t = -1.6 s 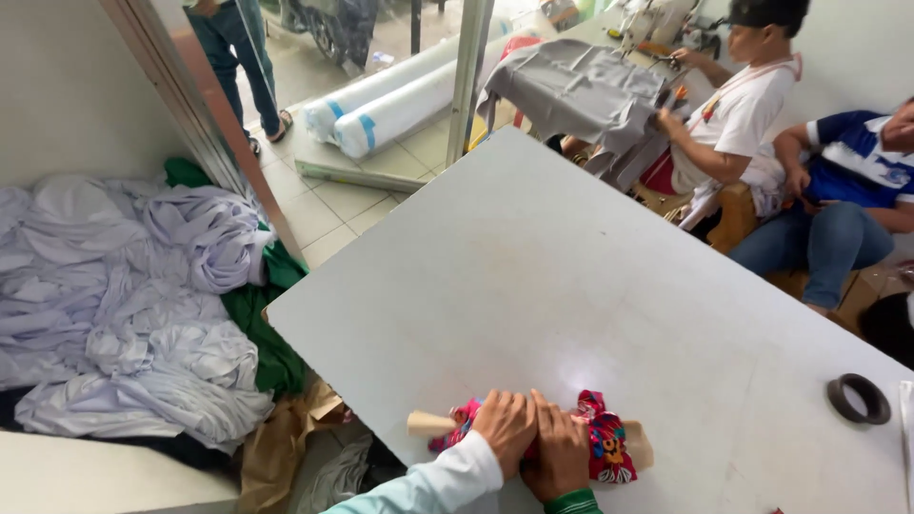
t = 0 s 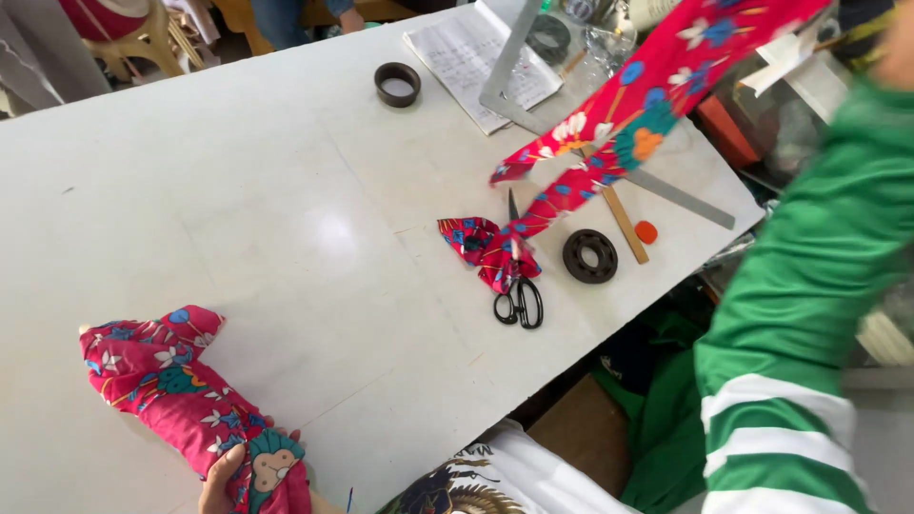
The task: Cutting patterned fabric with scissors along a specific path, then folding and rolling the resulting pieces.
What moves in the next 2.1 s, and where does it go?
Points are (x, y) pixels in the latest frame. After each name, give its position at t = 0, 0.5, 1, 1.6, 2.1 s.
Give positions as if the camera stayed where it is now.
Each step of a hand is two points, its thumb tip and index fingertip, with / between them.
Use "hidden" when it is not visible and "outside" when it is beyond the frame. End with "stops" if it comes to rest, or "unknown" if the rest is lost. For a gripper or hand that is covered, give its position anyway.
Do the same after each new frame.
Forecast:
roll of pink floral fabric on a tan core: (193, 414) (204, 419) outside outside (215, 419)
long pink floral fabric strip: hidden hidden (334, 294) (323, 366) (263, 423)
left hand: (237, 442)/(255, 426) (243, 450)/(261, 425) outside outside (272, 453)/(249, 459)

